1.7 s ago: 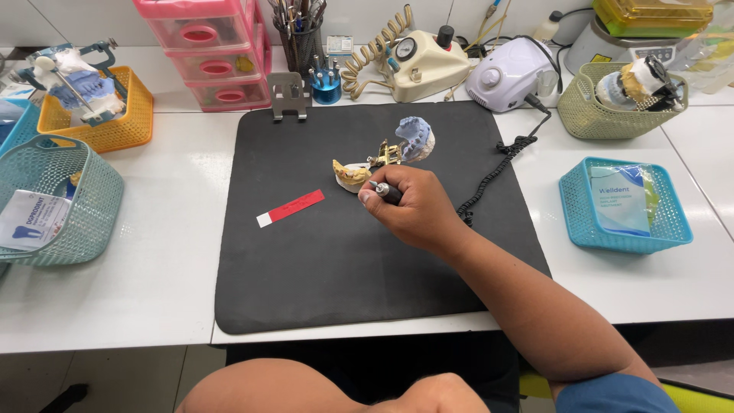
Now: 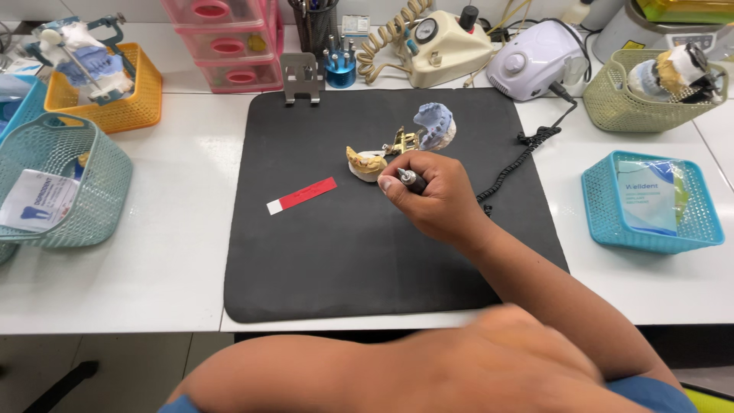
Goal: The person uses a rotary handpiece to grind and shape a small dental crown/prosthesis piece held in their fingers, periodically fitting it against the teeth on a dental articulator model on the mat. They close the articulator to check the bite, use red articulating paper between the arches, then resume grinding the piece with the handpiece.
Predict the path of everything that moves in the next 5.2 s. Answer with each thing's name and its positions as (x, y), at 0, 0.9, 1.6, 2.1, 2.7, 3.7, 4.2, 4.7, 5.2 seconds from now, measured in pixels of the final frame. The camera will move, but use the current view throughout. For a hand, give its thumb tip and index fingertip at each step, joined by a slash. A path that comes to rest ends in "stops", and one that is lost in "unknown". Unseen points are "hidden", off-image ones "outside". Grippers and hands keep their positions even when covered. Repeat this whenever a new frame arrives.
black rotary handpiece: (412, 180) (407, 190) (411, 193) (405, 219) (397, 223) (401, 203) stops
small dental crown: hidden (363, 191) (351, 187) (362, 208) hidden (367, 208) stops
left hand: outside (361, 199)/(355, 182) (354, 194)/(345, 185) (361, 222)/(357, 209) (367, 216)/(367, 208) (366, 217)/(360, 207) stops
right hand: (383, 182)/(386, 186) (373, 194)/(369, 196) (378, 202)/(378, 192) (373, 214)/(362, 193) (376, 216)/(367, 193) (363, 225)/(409, 202) (362, 227)/(410, 207) stops

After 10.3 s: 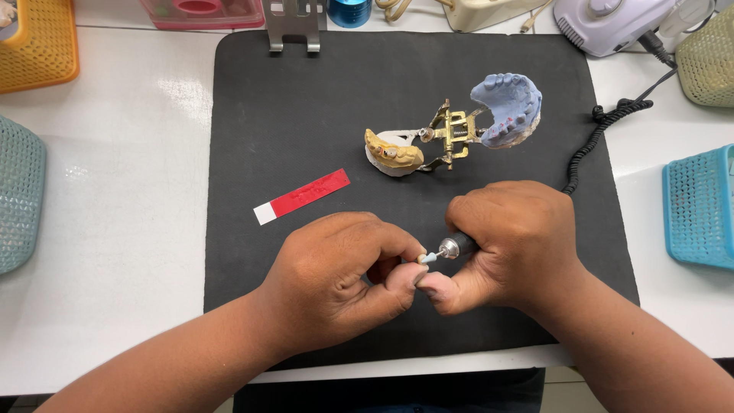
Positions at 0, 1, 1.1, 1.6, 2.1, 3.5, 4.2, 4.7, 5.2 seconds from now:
black rotary handpiece: (460, 244) (459, 241) (457, 241) (458, 238) (457, 241) (459, 237) (456, 233) (447, 233) (447, 234)
small dental crown: (421, 259) (421, 256) (419, 256) (420, 255) (419, 253) (419, 246) (415, 243) (406, 238) (406, 237)
left hand: (420, 272)/(409, 259) (419, 270)/(406, 255) (418, 269)/(406, 255) (420, 270)/(406, 257) (417, 269)/(406, 256) (416, 263)/(406, 250) (410, 261)/(403, 247) (402, 259)/(392, 246) (400, 258)/(390, 246)
right hand: (407, 284)/(482, 242) (405, 282)/(478, 238) (404, 282)/(477, 239) (405, 283)/(478, 238) (405, 281)/(478, 240) (403, 276)/(482, 242) (404, 270)/(484, 239) stops

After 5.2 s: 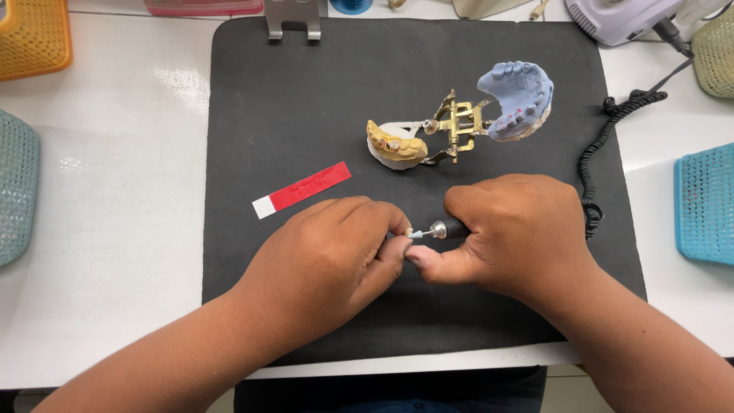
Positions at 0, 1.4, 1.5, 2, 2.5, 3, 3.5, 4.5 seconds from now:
black rotary handpiece: (451, 228) (504, 270) (507, 269) (477, 231) (467, 238) stops
small dental crown: (408, 232) (424, 252) (425, 251) (426, 254) (423, 250) (420, 247) (421, 246) (423, 253)
left hand: (403, 253)/(392, 241) (419, 263)/(420, 257) (420, 262)/(425, 255) (419, 267)/(419, 263) (417, 263)/(419, 263) (417, 262)/(416, 261) (416, 260)/(418, 260) (417, 263)/(420, 267)
right hand: (404, 262)/(486, 235) (434, 264)/(436, 241) (435, 263)/(436, 242) (423, 268)/(483, 223) (409, 265)/(484, 233) (406, 263)/(485, 233) (405, 263)/(482, 232) (408, 268)/(487, 235)

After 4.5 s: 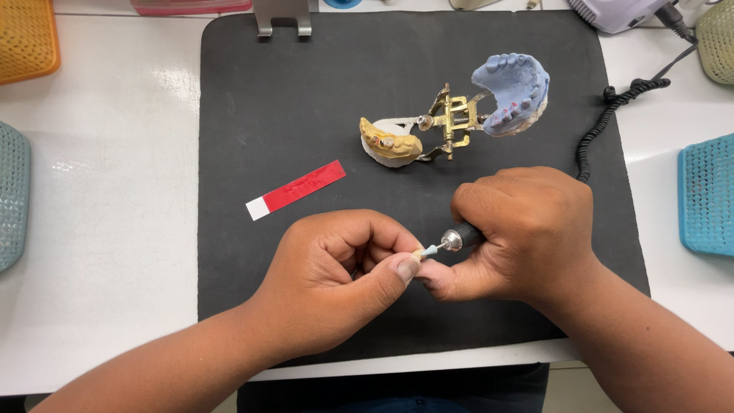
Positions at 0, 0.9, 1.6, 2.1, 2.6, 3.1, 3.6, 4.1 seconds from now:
black rotary handpiece: (462, 236) (470, 248) (462, 254) (463, 250) (462, 247) (465, 248) (461, 248) (460, 244)
small dental crown: (417, 254) (421, 265) (424, 269) (423, 265) (423, 262) (425, 266) (424, 265) (421, 261)
left hand: (411, 264)/(414, 268) (411, 279)/(414, 265) (415, 281)/(418, 267) (414, 280)/(416, 266) (413, 275)/(416, 262) stops
right hand: (402, 269)/(484, 233) (414, 294)/(482, 243) (415, 293)/(478, 247) (415, 291)/(480, 246) (411, 288)/(480, 245) (414, 291)/(478, 246) (409, 290)/(475, 247) (407, 282)/(471, 242)

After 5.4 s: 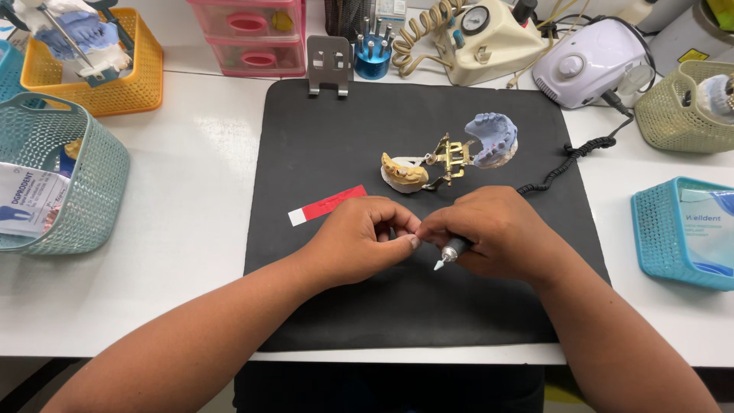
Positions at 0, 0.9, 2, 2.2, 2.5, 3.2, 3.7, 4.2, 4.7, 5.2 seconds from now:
black rotary handpiece: (454, 248) (554, 132) hidden hidden hidden hidden hidden hidden hidden hidden
small dental crown: (416, 236) (401, 150) (401, 151) (406, 165) (405, 168) (399, 170) stops
left hand: (414, 244)/(416, 238) (398, 155)/(397, 151) (400, 160)/(397, 153) (404, 174)/(402, 165) (405, 179)/(401, 172) (398, 179)/(393, 174) (391, 176)/(391, 171) (394, 175)/(393, 169) (400, 176)/(392, 175) (392, 177)/(393, 176)
right hand: (442, 249)/(428, 234) (543, 143)/(563, 133) (478, 164)/(494, 109) (477, 164)/(493, 112) (477, 168)/(492, 114) (480, 169)/(495, 119) (470, 169)/(489, 116) stops

